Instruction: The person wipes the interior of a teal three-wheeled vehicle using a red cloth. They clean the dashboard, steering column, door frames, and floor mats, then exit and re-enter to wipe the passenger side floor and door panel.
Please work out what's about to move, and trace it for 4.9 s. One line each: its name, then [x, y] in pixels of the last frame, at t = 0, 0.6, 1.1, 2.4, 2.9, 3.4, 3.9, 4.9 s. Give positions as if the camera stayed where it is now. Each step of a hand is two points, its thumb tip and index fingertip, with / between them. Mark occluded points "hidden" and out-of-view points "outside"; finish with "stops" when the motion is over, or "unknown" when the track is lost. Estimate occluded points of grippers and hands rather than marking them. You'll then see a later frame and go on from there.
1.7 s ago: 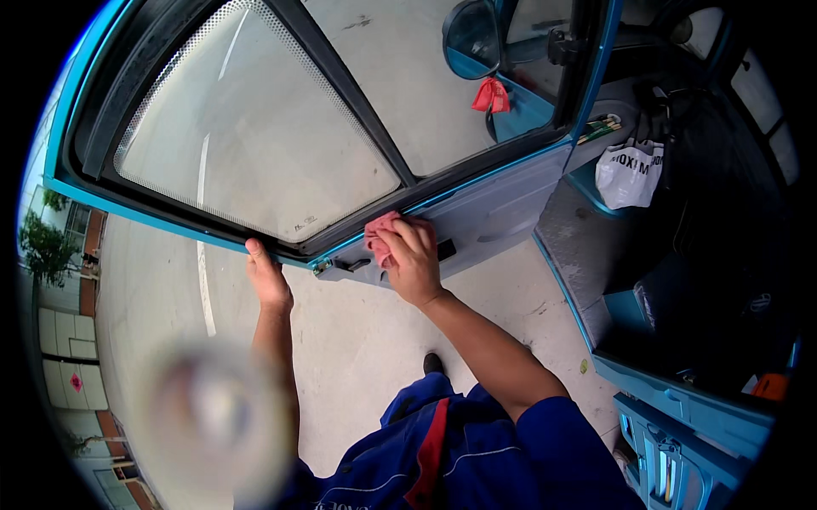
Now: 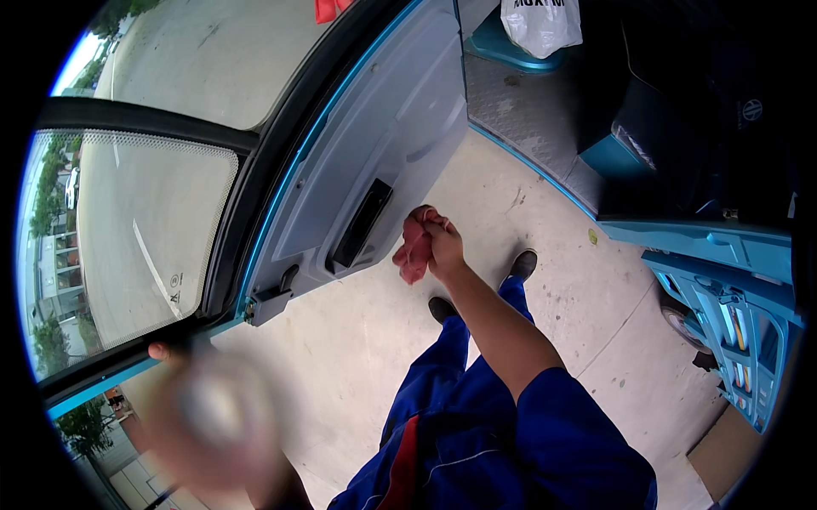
red cloth: [415, 245] [451, 118] [422, 102] [504, 103] [548, 125] [502, 69] [512, 93] [430, 40]
left hand: [151, 381]/[153, 341] [137, 379]/[143, 349] [146, 323]/[142, 319] [508, 118]/[508, 104] [548, 151]/[554, 135] [507, 89]/[503, 76] [512, 104]/[512, 98] [444, 43]/[433, 44]
right hand: [417, 228]/[414, 222] [435, 125]/[453, 114] [406, 124]/[416, 96] [635, 142]/[653, 139] [639, 138]/[655, 134] [644, 147]/[657, 141] [647, 151]/[661, 144] unknown

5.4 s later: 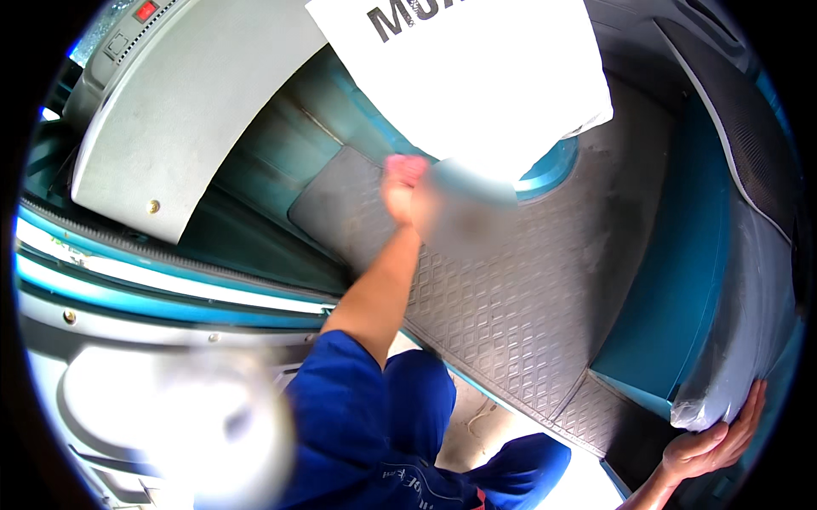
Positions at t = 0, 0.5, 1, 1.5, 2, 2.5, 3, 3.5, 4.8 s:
red cloth: [406, 171] [408, 173] [416, 182] [474, 199] [478, 208] [478, 236] [463, 224] [466, 204] [457, 225]
left hand: [408, 164]/[411, 157] [426, 181]/[424, 174] [428, 191]/[430, 187] [472, 212]/[472, 206] [478, 215]/[475, 210] [479, 237]/[478, 232] [475, 227]/[477, 224] [467, 216]/[473, 207] [467, 222]/[465, 219]

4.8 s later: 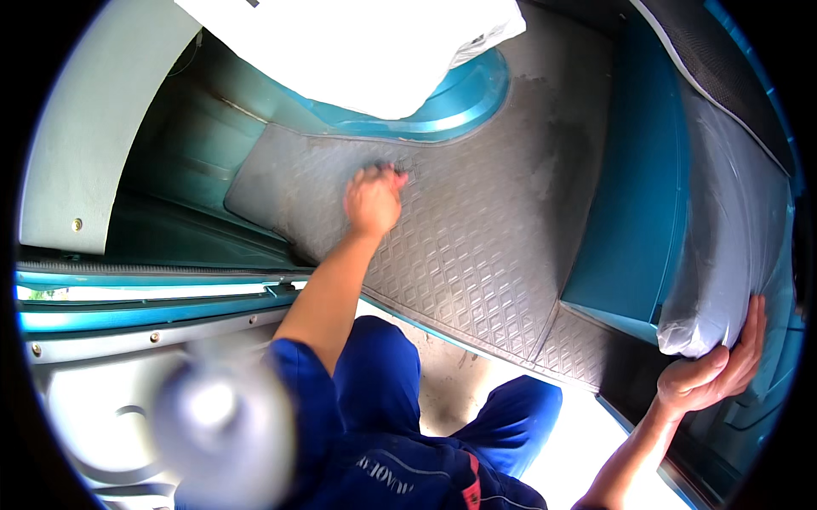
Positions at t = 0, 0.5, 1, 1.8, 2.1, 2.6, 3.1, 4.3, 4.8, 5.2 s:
red cloth: [387, 180] [389, 165] [424, 193] [467, 222] [426, 152] [431, 192] [418, 161] [389, 157] [536, 174] [546, 169]
left hand: [396, 175]/[394, 172] [394, 170]/[393, 170] [434, 195]/[434, 188] [393, 234]/[373, 219] [393, 236]/[374, 222] [393, 243]/[377, 227] [390, 238]/[376, 221] [378, 247]/[370, 229] [377, 247]/[372, 230] [383, 247]/[377, 228]
right hand: [726, 350]/[755, 292] [731, 341]/[754, 283] [731, 330]/[755, 286] [442, 241]/[446, 227] [411, 170]/[416, 164] [401, 206]/[409, 197] [395, 178]/[397, 173] [384, 167]/[396, 159] [524, 173]/[534, 162] [523, 178]/[529, 165]

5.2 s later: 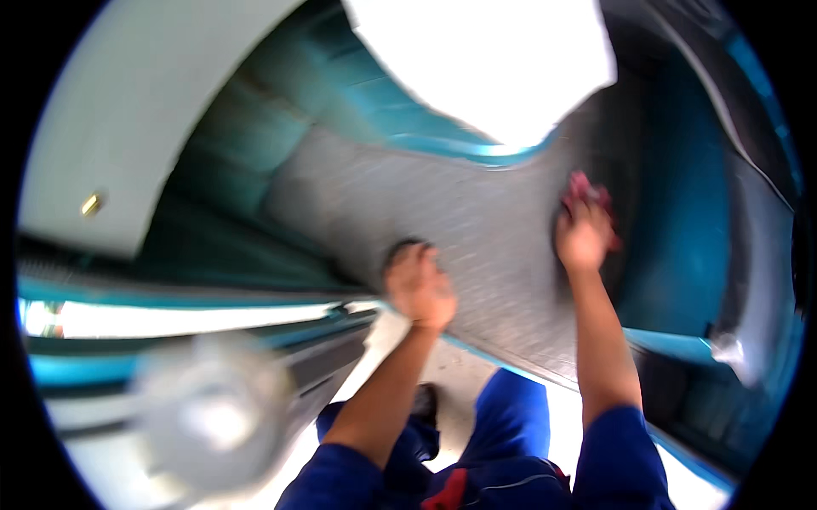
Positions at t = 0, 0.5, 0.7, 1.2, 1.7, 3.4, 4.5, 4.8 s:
red cloth: [588, 204] [387, 182] [414, 235] [348, 216] [438, 298] [613, 343] [608, 353] [589, 327]
left hand: [434, 269]/[431, 249] [447, 273]/[450, 271] [481, 313]/[482, 310] [528, 338]/[529, 316] [481, 447]/[483, 435] [496, 425]/[513, 389] [511, 407]/[517, 369] [521, 404]/[529, 366]
right hand: [567, 211]/[573, 199] [388, 207]/[381, 204] [419, 267]/[412, 269] [342, 250]/[333, 250] [426, 331]/[426, 331] [597, 351]/[615, 340] [639, 335]/[680, 345] [545, 332]/[585, 318]

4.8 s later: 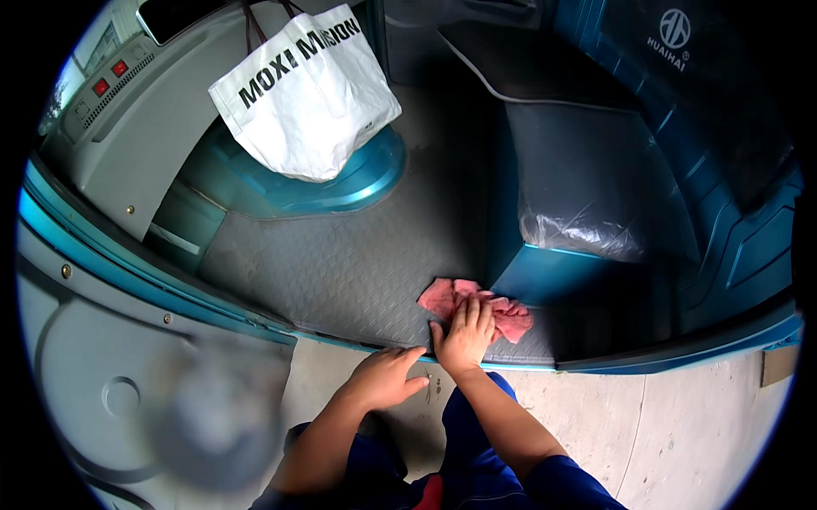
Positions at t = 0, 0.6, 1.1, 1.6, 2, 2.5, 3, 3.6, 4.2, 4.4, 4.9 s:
red cloth: [474, 306] [463, 339] [332, 353] [206, 84] hidden hidden hidden hidden hidden hidden hidden
left hand: [427, 380]/[423, 349] [414, 338]/[398, 322] [319, 286]/[296, 249] outside unknown
right hand: [437, 324]/[467, 300] [441, 343]/[448, 341] [414, 230]/[430, 217] outside outside outside outside outside outside outside outside

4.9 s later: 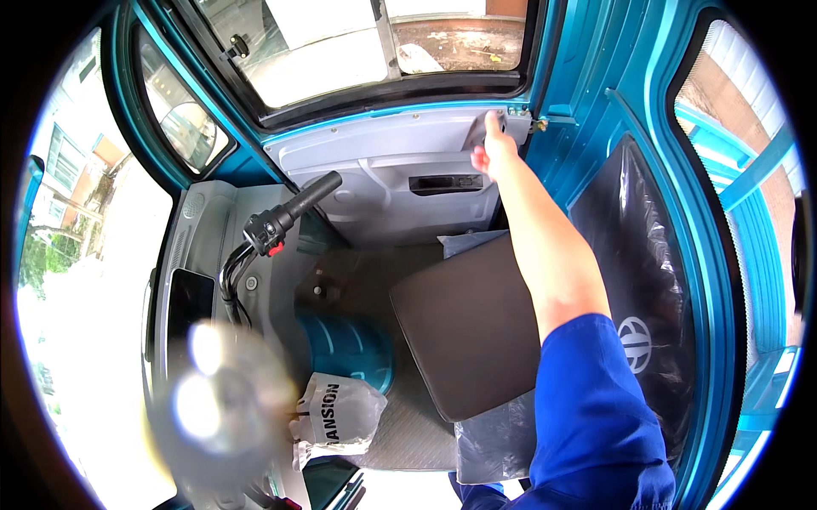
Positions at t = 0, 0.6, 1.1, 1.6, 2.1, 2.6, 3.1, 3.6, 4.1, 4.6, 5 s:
red cloth: hidden hidden hidden outside [405, 446] [406, 410] stops
left hand: outside outside outside outside [418, 448]/[387, 439] [477, 203]/[487, 159] [484, 138]/[501, 96] [478, 128]/[501, 100] [482, 140]/[505, 109] [497, 140]/[474, 138] [490, 144]/[475, 140]
right hand: [493, 110]/[482, 141] [521, 105]/[530, 108] [445, 347]/[452, 347] outside [496, 362]/[503, 352] [520, 341]/[532, 325] stops

